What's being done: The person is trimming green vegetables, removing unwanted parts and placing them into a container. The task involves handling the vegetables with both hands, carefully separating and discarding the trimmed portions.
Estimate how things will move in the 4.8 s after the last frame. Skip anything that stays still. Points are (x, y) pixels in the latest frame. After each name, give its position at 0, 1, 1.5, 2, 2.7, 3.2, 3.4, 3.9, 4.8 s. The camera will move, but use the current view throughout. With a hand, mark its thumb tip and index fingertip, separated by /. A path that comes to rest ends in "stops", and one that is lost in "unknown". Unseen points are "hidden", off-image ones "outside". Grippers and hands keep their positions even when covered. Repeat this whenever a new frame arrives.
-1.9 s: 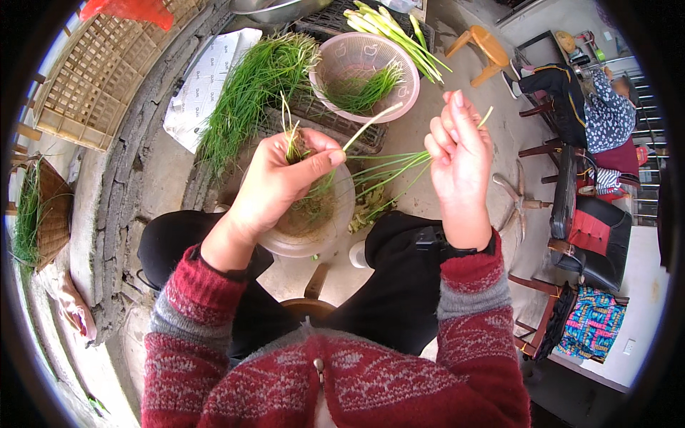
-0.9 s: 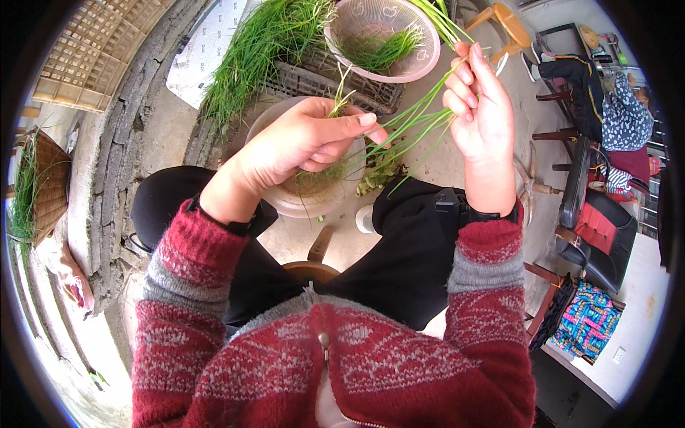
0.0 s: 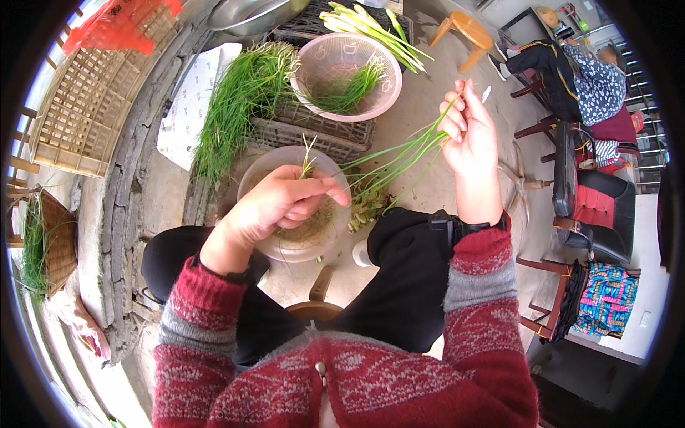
bunch of trimmed green onions: (425, 140) (399, 181) (372, 198) (366, 186) (383, 174) (431, 149) (424, 156) (382, 190) (371, 161)
small bunch of untrimmed green onions and peelings: (303, 184) (304, 172) (302, 167) (312, 164) (312, 173) (257, 161) (271, 160) (302, 163) (308, 168)
left hand: (329, 183)/(341, 202) (310, 185)/(335, 171) (295, 152)/(331, 138) (314, 143)/(339, 160) (323, 155)/(328, 179) (271, 148)/(274, 167) (287, 143)/(291, 158) (333, 154)/(338, 157) (338, 167)/(340, 176)
right hand: (472, 83)/(457, 85) (397, 108)/(405, 134) (329, 151)/(328, 159) (334, 133)/(328, 131) (371, 114)/(368, 112) (463, 90)/(453, 85) (447, 94)/(439, 90) (347, 138)/(343, 136) (383, 105)/(375, 113)

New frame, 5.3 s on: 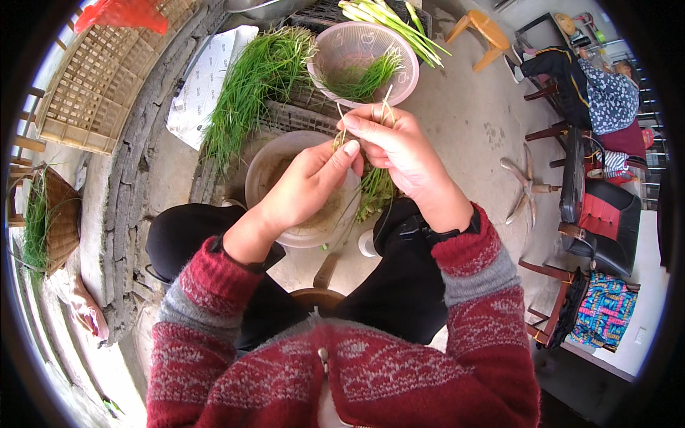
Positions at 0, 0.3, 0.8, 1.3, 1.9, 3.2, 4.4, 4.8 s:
bunch of trimmed green onions: (381, 174) (402, 144) (422, 144) (394, 159) (371, 174) (380, 174) (409, 198) (417, 188)
small bunch of untrimmed green onions and peelings: (339, 150) (329, 157) (305, 146) (304, 139) (323, 145) (290, 132) (237, 126) (214, 131)
left hand: (353, 145)/(358, 172) (343, 153)/(337, 179) (321, 131)/(324, 156) (325, 135)/(335, 144) (336, 163)/(349, 150) (286, 95)/(305, 95) (211, 91)/(223, 87) (189, 98)/(196, 96)
right hand: (352, 118)/(345, 125) (429, 79)/(414, 75) (465, 78)/(448, 75) (411, 91)/(396, 94) (369, 102)/(351, 108) (348, 128)/(340, 119) (389, 166)/(381, 169) (411, 157)/(400, 157)

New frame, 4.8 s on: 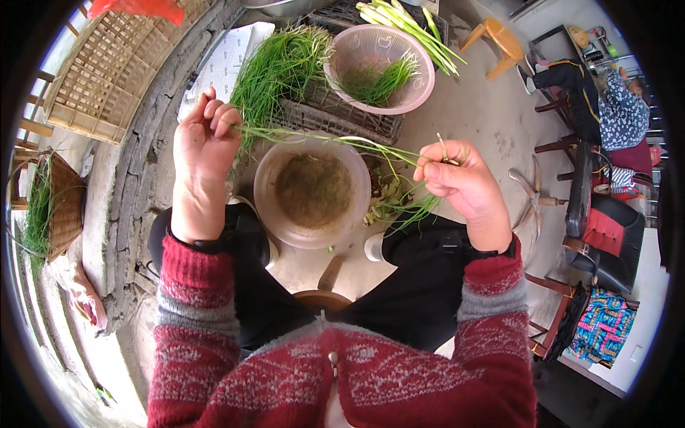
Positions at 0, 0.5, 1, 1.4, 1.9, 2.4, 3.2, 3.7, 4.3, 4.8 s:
bunch of trimmed green onions: (432, 198) (410, 188) (402, 197) (398, 209) (403, 182) (401, 185) (417, 174) (390, 184) (388, 184) (432, 153)
small bunch of untrimmed green onions and peelings: (228, 126) (327, 149) (323, 138) (334, 138) (343, 151) (338, 144) (259, 111) (342, 135) (329, 131) (297, 128)
left hand: (204, 92)/(211, 90) (333, 128)/(353, 123) (331, 113)/(354, 107) (338, 117)/(355, 130) (366, 141)/(375, 158) (367, 137)/(365, 150) (274, 89)/(285, 95) (362, 128)/(364, 142) (350, 118)/(354, 133) (289, 101)/(315, 102)
right hand: (429, 167)/(417, 165) (398, 150)/(388, 152) (375, 159)/(370, 166) (362, 177)/(359, 174) (379, 138)/(373, 133) (381, 137)/(375, 132) (402, 127)/(399, 123) (377, 135)/(373, 132) (382, 128)/(373, 127) (484, 89)/(469, 89)

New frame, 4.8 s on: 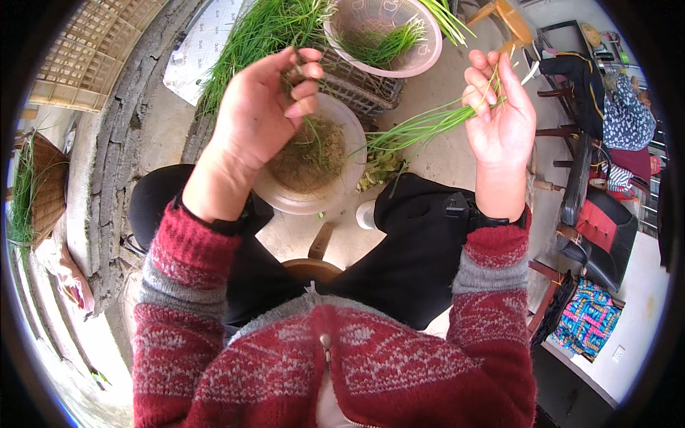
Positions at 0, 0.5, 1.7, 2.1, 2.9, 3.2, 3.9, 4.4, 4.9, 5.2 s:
bunch of trimmed green onions: (444, 119) (459, 129) (438, 128) (426, 151) (468, 117) (442, 137) (414, 138) (450, 117) (425, 153) (424, 152)
small bunch of untrimmed green onions and peelings: (294, 80) (250, 73) (313, 86) (351, 115) (316, 121) (306, 101) (331, 111) (324, 101) (325, 94) (304, 81)
left hand: (287, 50)/(317, 53) (242, 44)/(266, 48) (285, 36)/(353, 49) (350, 98)/(385, 105) (314, 95)/(338, 99) (311, 72)/(327, 71) (362, 97)/(366, 99) (310, 56)/(361, 74) (268, 39)/(358, 55) (240, 33)/(330, 43)
right hand: (507, 60)/(491, 57) (532, 79)/(522, 73) (494, 67)/(482, 76) (440, 68)/(441, 107) (530, 73)/(517, 61) (466, 77)/(454, 70) (419, 68)/(400, 66) (515, 65)/(509, 83) (449, 73)/(433, 83) (437, 73)/(426, 80)

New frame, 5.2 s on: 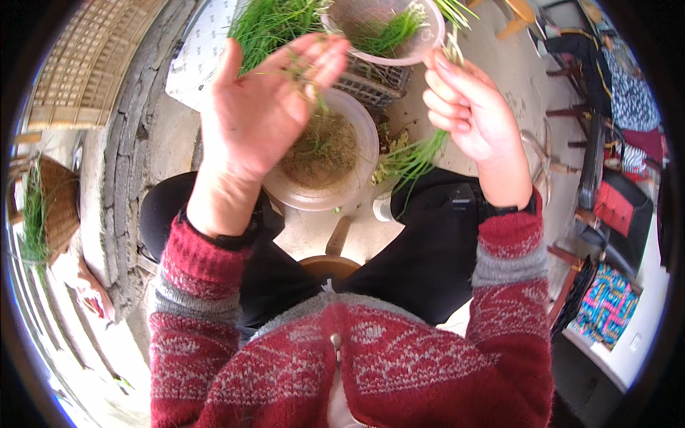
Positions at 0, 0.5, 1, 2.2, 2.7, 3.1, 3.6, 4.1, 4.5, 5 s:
bunch of trimmed green onions: (435, 142) (467, 141) (470, 135) (461, 120) (462, 134) (437, 143) (428, 143) (441, 90) (444, 77) (408, 12)
small bunch of untrimmed green onions and peelings: (303, 78) (264, 72) hidden hidden hidden hidden hidden hidden hidden hidden
left hand: (230, 37)/(325, 36) (230, 39)/(281, 41) (334, 102)/(332, 89) (354, 109)/(357, 111) (357, 106)/(347, 95) (405, 138)/(420, 123) (381, 102)/(382, 114) (367, 88)/(419, 131) (362, 139)/(357, 139) (325, 178)/(323, 166)
right hand: (441, 58)/(429, 66) (482, 58)/(487, 74) (526, 54)/(516, 62) (521, 48)/(506, 58) (525, 47)/(515, 75) (481, 43)/(474, 79) (476, 38)/(471, 73) (506, 41)/(501, 48) (520, 41)/(509, 35) outside

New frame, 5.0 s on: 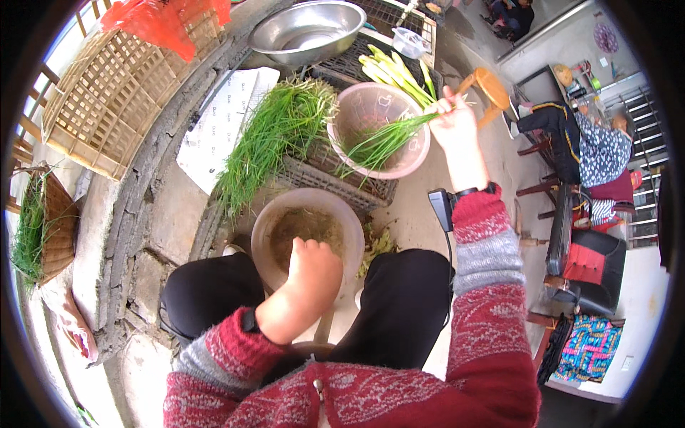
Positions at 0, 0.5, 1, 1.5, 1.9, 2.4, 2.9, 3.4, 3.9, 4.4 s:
bunch of trimmed green onions: (401, 129) (379, 142) hidden hidden hidden hidden hidden hidden hidden hidden
bunch of untrimmed green onions: hidden hidden hidden hidden hidden (292, 121) (292, 117) (310, 122) (317, 117) (322, 112)
left hand: (323, 279)/(321, 269) (322, 273)/(318, 264) (325, 263)/(315, 250) (328, 263)/(318, 247) (324, 262)/(316, 243) (324, 267)/(317, 242) (341, 280)/(334, 256) stops
right hand: (458, 95)/(444, 92) (375, 97)/(376, 96) (326, 111)/(331, 117) (322, 109)/(324, 112) (309, 88)/(310, 93) (305, 89)/(312, 95) (314, 81)/(315, 86) (333, 88)/(332, 90) (355, 85)/(346, 89) (369, 70)/(359, 78)

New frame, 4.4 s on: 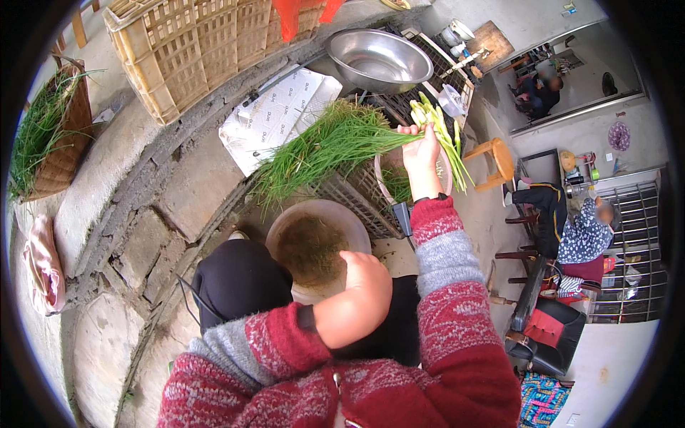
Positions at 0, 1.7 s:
bunch of untrimmed green onions: (380, 141) (416, 290)
left hand: (366, 291)/(365, 270) (442, 254)/(438, 244)
right hand: (432, 122)/(422, 126) (460, 239)/(447, 249)

